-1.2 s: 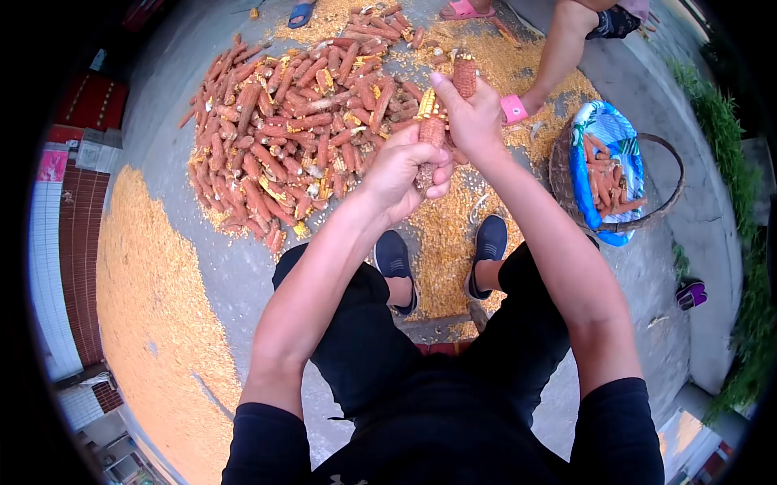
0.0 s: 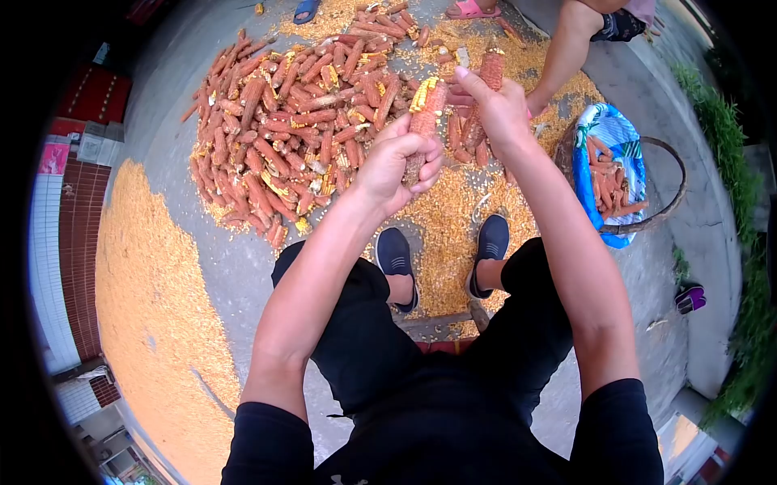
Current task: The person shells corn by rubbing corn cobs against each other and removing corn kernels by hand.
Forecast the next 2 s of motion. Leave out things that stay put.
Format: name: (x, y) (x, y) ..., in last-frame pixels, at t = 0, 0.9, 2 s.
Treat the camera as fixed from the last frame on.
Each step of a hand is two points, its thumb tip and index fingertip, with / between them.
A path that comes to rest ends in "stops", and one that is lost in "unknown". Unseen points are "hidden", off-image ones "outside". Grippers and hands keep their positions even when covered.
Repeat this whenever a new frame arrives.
partly shelled corn cob with yellow kernels: (421, 127) (431, 158) (450, 125)
bare reddish corn cob: (487, 95) (452, 115) (482, 112)
left hand: (436, 144)/(440, 120) (450, 168)/(455, 141) (452, 154)/(450, 128)
right hand: (458, 70)/(454, 78) (417, 100)/(432, 100) (466, 71)/(456, 84)

